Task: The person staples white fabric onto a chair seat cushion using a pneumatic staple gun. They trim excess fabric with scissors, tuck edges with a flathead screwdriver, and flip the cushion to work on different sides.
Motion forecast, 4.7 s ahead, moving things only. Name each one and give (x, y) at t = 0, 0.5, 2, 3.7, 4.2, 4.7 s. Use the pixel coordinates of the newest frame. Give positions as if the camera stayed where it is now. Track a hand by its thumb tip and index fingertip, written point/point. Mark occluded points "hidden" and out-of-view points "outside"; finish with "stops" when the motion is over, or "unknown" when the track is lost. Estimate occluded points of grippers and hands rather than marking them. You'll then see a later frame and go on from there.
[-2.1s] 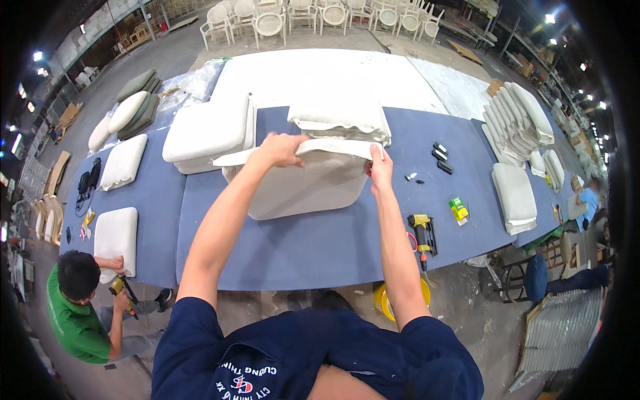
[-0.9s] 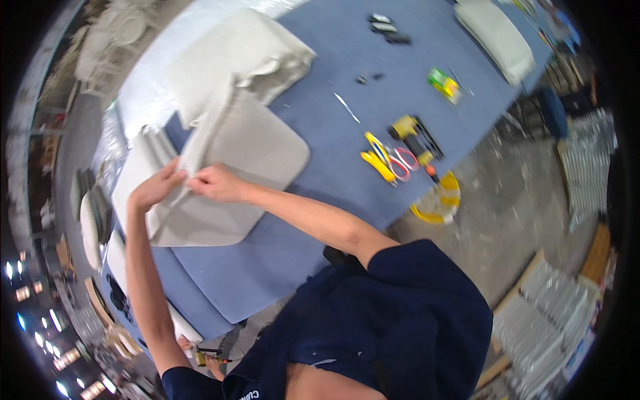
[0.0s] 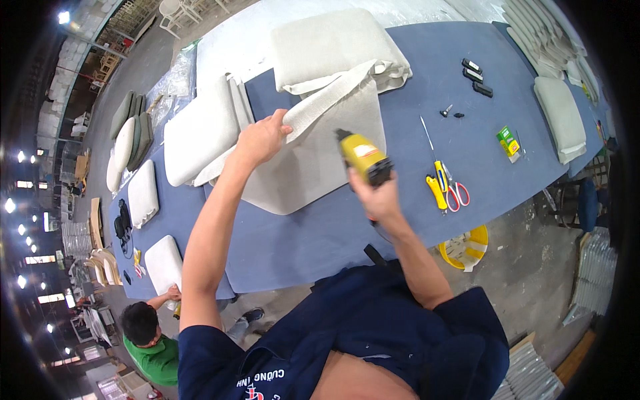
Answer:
white fabric seat cushion: (310, 152) (316, 161) (350, 211) (333, 239) stops
yellow and black pneumatic staple gun: (365, 160) (308, 174) (483, 173) stops
red and white handled scissors: (454, 191) (454, 191) (457, 184) (356, 263) (353, 264) (351, 263)
left hand: (289, 127)/(281, 115) (285, 144)/(286, 127) (355, 275)/(361, 280) (323, 271)/(321, 272) stops
right hand: (353, 175)/(358, 165) (304, 188)/(308, 169) (450, 193)/(457, 190) (358, 265)/(370, 251) (354, 265)/(367, 252) (353, 267)/(369, 252)

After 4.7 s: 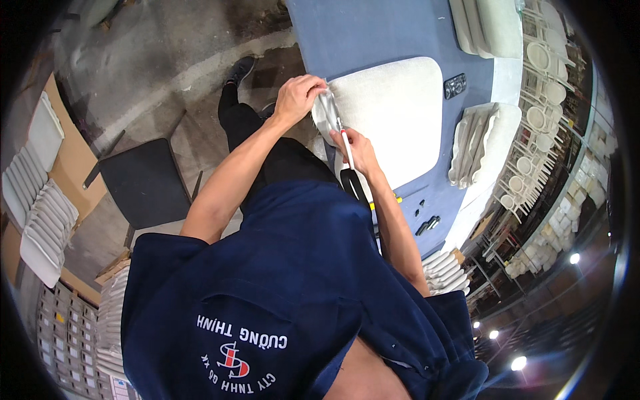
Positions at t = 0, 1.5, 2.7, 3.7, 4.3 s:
white fabric seat cushion: (385, 122) (385, 122) (377, 125) (369, 124) (367, 123)
red and white handled scissors: (343, 135) (343, 135) (321, 160) (287, 130) (294, 126)
left hand: (323, 89)/(322, 86) (323, 90)/(324, 87) (310, 80)/(315, 66) (313, 89)/(308, 83) (300, 85)/(293, 81)
right hand: (331, 133)/(342, 148) (330, 132)/(339, 148) (312, 156)/(316, 173) (282, 119)/(272, 137) (288, 115)/(282, 137)

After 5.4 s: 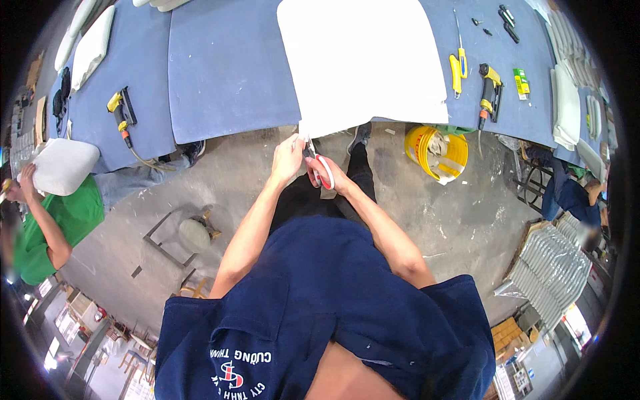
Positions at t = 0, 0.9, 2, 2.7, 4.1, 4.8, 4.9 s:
red and white handled scissors: (316, 163) (321, 157) (459, 146) (453, 149) (505, 168) (477, 110) (466, 115)
left hand: (301, 136)/(300, 147) (295, 145)/(296, 154) (421, 109)/(410, 112) (414, 123)/(401, 124) (457, 180)/(467, 164) (398, 134)/(396, 131) (404, 130)/(400, 126)
right hand: (305, 158)/(312, 173) (305, 164)/(314, 168) (418, 134)/(407, 151) (413, 144)/(412, 156) (483, 163)/(480, 171) (460, 120)/(458, 113) (453, 128)/(450, 119)

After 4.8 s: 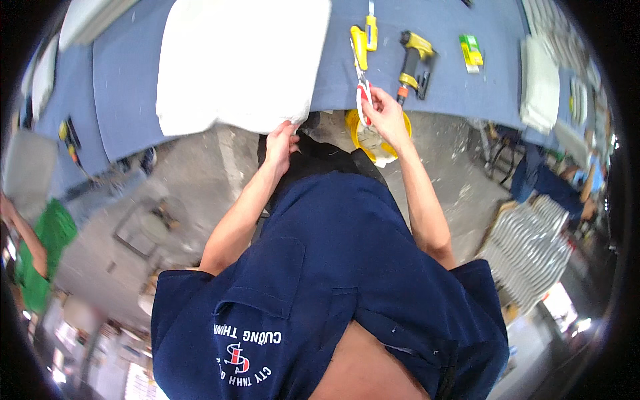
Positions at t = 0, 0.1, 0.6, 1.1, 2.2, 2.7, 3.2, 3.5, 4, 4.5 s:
white fabric seat cushion: (243, 62) (244, 68) (255, 83) (252, 80) (252, 73) (245, 69) (253, 76) (253, 71) (214, 65) (186, 30)
red and white handled scissors: (362, 92) (350, 101) (349, 146) (343, 139) (405, 102) (396, 87) (346, 134) (383, 92) (390, 62) (390, 62)
left hand: (292, 126)/(294, 122) (297, 121)/(296, 116) (304, 122)/(307, 125) (300, 122)/(304, 128) (356, 154)/(356, 151) (282, 122)/(293, 121) (297, 121)/(310, 114) (292, 134)/(294, 128) (235, 125)/(251, 131) (276, 81)/(319, 70)
right hand: (361, 103)/(363, 94) (352, 114)/(352, 103) (339, 155)/(357, 158) (334, 146)/(355, 146) (388, 102)/(394, 103) (394, 92)/(391, 88) (351, 140)/(348, 128) (379, 94)/(381, 86) (286, 111)/(275, 75) (285, 41)/(313, 1)

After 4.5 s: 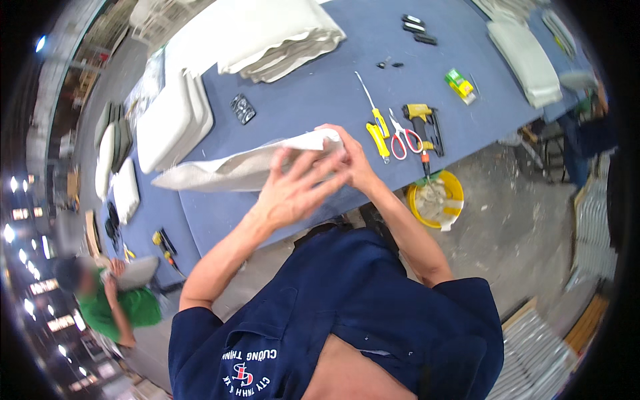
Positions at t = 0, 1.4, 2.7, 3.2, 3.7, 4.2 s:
white fabric seat cushion: (255, 168) (291, 170) (285, 185) (293, 185) (278, 178) (289, 191)
yellow and blue flathead screwdriver: (375, 111) (375, 111) (375, 111) (375, 111) (374, 100) (417, 143)
left hand: (320, 191)/(340, 176) (322, 170)/(322, 162) (325, 160)/(317, 158) (341, 143)/(321, 153) (324, 118)/(309, 134) (341, 138)/(323, 152)
right hand: (317, 163)/(322, 130) (333, 169)/(336, 164) (339, 171)/(344, 154) (365, 119)/(359, 120) (370, 98)/(376, 95) (425, 143)/(420, 137)

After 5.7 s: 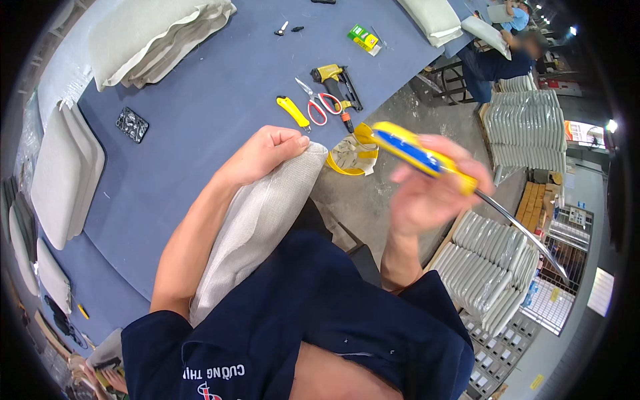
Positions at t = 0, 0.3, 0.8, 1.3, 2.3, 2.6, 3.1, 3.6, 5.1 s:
white fabric seat cushion: (258, 228) (258, 225) (236, 219) (249, 209) (243, 206) (242, 207) (241, 209) (239, 221) (138, 264)
yellow and black pneumatic staple gun: (336, 88) (336, 88) (336, 88) (336, 85) (321, 169) (317, 169) (330, 105) stops
yellow and blue flathead screwdriver: (462, 183) (393, 143) (212, 134) (212, 134) (212, 134) (212, 134) (212, 134) (212, 134) hidden
left hand: (306, 141)/(287, 162) (305, 143)/(290, 161) (263, 156)/(261, 160) (313, 165)/(306, 168) (291, 157)/(286, 160) (293, 157)/(289, 158) (249, 202)/(237, 196) (266, 274)/(247, 277) (149, 270)/(133, 262)
right hand: (443, 163)/(449, 146) (396, 139)/(387, 133) (277, 110)/(283, 95) (328, 83)/(345, 72) (325, 182)/(315, 164) (322, 183)/(317, 166) (327, 116)/(327, 100) (262, 146)/(260, 130) (130, 264)/(133, 253)

